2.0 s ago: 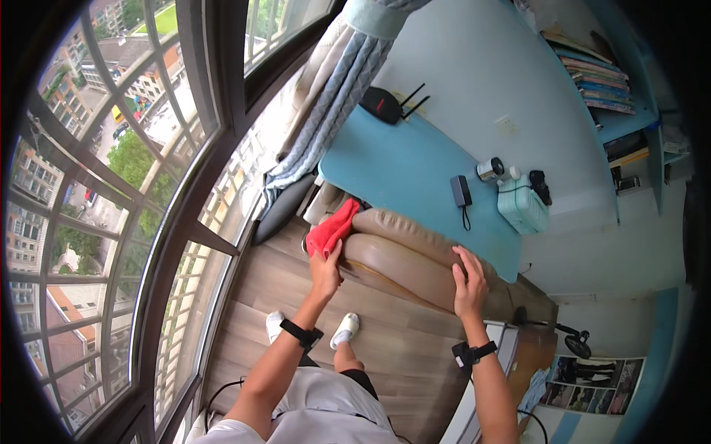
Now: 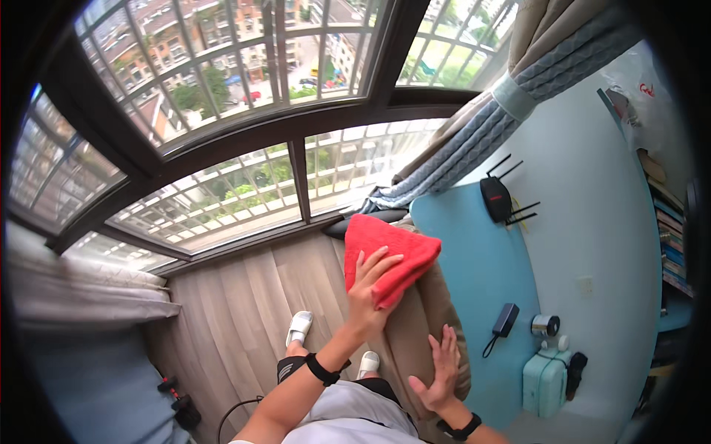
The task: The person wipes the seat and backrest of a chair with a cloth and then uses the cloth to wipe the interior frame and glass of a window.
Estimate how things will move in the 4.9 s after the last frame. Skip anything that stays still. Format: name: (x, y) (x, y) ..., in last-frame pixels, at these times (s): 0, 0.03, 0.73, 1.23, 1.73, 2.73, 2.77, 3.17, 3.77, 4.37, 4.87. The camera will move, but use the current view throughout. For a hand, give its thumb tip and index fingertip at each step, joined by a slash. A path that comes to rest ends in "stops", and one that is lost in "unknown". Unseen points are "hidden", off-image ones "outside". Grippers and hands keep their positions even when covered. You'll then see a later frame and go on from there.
red cloth: (387, 253) (385, 255) (364, 367) (376, 337) (351, 253) (409, 330) (405, 328) (398, 327) (355, 254) (389, 324) (386, 319)
left hand: (399, 285)/(400, 259) (397, 286)/(397, 261) (366, 388)/(370, 361) (390, 364)/(395, 353) (373, 272)/(367, 248) (422, 357)/(412, 307) (421, 354)/(408, 304) (425, 351)/(419, 312) (363, 256)/(371, 242) (407, 352)/(410, 342) (399, 342)/(401, 325)
right hand: (412, 373)/(433, 332) (409, 373)/(430, 332) (418, 355)/(429, 323) (424, 354)/(435, 323) (428, 360)/(433, 326) (430, 352)/(427, 329) (429, 352)/(427, 329) (437, 349)/(430, 328) (439, 361)/(437, 331) (446, 355)/(442, 325) (442, 352)/(434, 324)

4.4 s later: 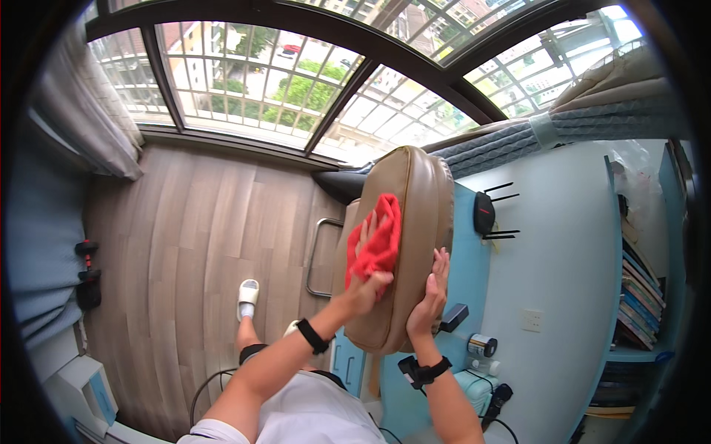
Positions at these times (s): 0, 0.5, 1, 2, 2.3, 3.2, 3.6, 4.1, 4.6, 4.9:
red cloth: (374, 241) (378, 230) (376, 165) (393, 228) (397, 159) (364, 307) (391, 212) (374, 157) (346, 280) (351, 309)
left hand: (381, 276)/(385, 270) (380, 259)/(387, 246) (378, 172)/(391, 170) (408, 249)/(399, 198) (405, 157)/(406, 164) (387, 332)/(373, 284) (405, 235)/(402, 190) (379, 158)/(392, 158) (352, 288)/(361, 274) (364, 324)/(372, 305)

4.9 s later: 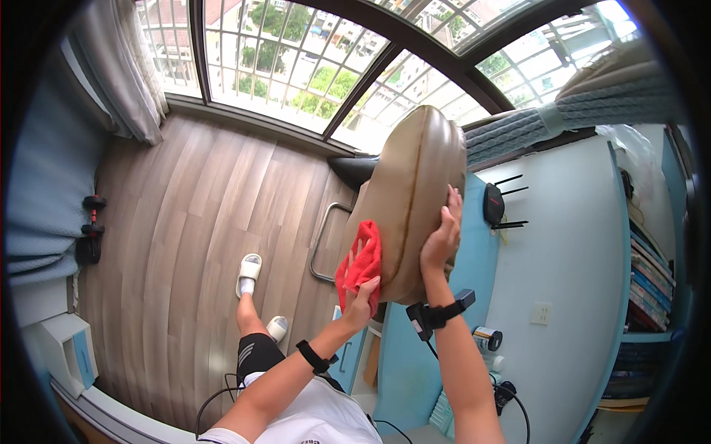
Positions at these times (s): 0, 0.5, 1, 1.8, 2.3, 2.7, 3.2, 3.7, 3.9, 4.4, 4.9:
red cloth: (361, 262) (406, 165) (409, 117) (358, 239) (408, 173) (416, 117) (388, 132) (353, 224) (359, 248) (415, 142) (379, 134)
left hand: (373, 279)/(383, 262) (423, 160)/(408, 137) (416, 103)/(429, 122) (362, 245)/(369, 232) (442, 184)/(427, 144) (442, 106)/(428, 113) (393, 122)/(403, 131) (360, 223)/(366, 214) (367, 254)/(368, 237) (452, 146)/(430, 113) (383, 122)/(393, 135)
right hand: (449, 209)/(448, 186) (461, 211)/(444, 188) (445, 219)/(442, 202) (452, 208)/(450, 189) (448, 201)/(447, 185) (442, 215)/(441, 196) (441, 224)/(441, 208) (445, 216)/(445, 196) (449, 202)/(450, 184) (445, 206)/(446, 188) (438, 218)/(438, 197)

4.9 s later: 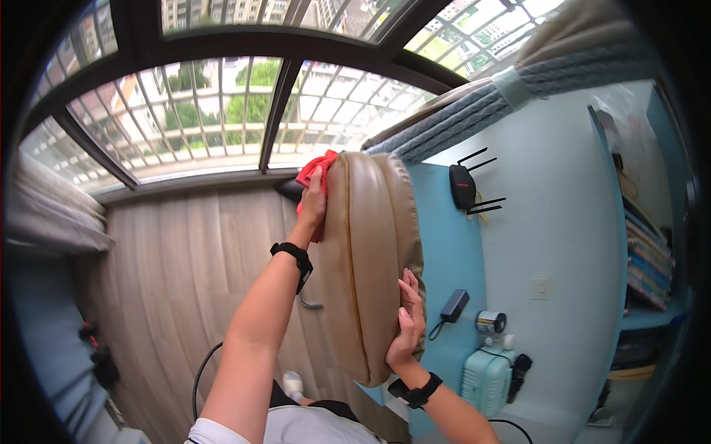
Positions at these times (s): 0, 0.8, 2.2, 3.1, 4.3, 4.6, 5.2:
red cloth: (315, 178) (345, 352) (331, 330) (319, 193) (351, 342) (344, 196) (318, 238)
left hand: (315, 165)/(332, 169) (351, 350)/(347, 322) (338, 330)/(343, 310) (336, 147)/(343, 162) (375, 326)/(349, 289) (363, 167)/(328, 156) (331, 237)/(327, 213)
right hand: (404, 305)/(400, 275) (406, 280)/(404, 255) (417, 293)/(408, 267) (404, 299)/(397, 272) (406, 279)/(405, 250) (403, 292)/(400, 264) (419, 300)/(408, 273)

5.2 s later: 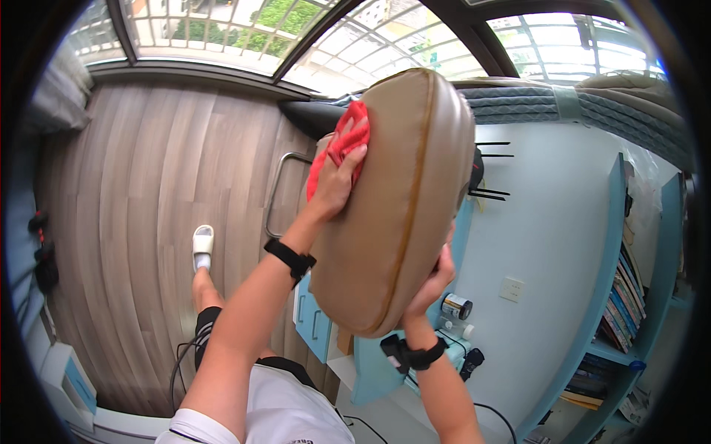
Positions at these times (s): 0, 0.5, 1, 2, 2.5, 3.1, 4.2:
red cloth: (342, 144) (331, 297) (408, 114) (328, 291) (395, 119) (316, 220) outside
left hand: (362, 146)/(360, 122) (364, 299)/(350, 254) (467, 111)/(437, 71) (362, 288)/(346, 247) (429, 94)/(403, 77) (320, 185)/(337, 199) unknown
right hand: (448, 243)/(439, 212) (454, 216)/(451, 186) (441, 238)/(444, 204) (448, 214)/(451, 184) (438, 229)/(441, 198) (442, 248)/(438, 217) (558, 10)/outside

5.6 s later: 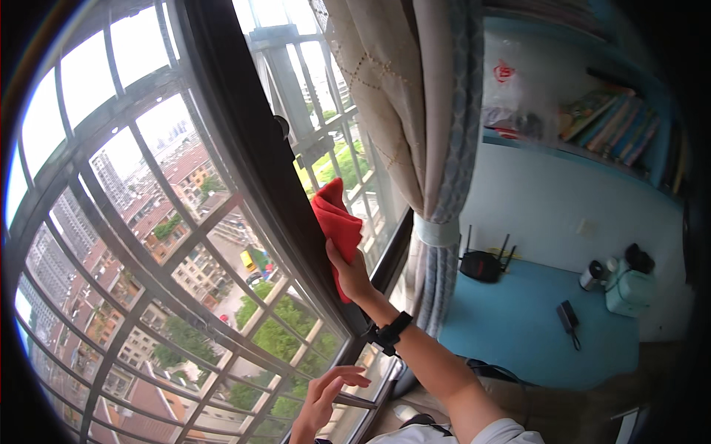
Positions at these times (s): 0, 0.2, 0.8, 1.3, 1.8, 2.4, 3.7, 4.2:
red cloth: (338, 228) (336, 213) (368, 196) (358, 237) (359, 187) (350, 204) (307, 186) (368, 264)
left hand: (342, 374)/(360, 366) (338, 353)/(359, 350) (357, 317)/(374, 331) (326, 357)/(355, 364) (328, 357)/(345, 359) (350, 344)/(362, 340) (372, 353)/(381, 356) (376, 353)/(374, 348)
right hand: (329, 239)/(327, 244) (319, 243)/(323, 217) (358, 199)/(358, 190) (348, 249)/(350, 241) (345, 194)/(358, 183) (320, 227)/(332, 194) (279, 225)/(281, 179) (353, 261)/(368, 250)

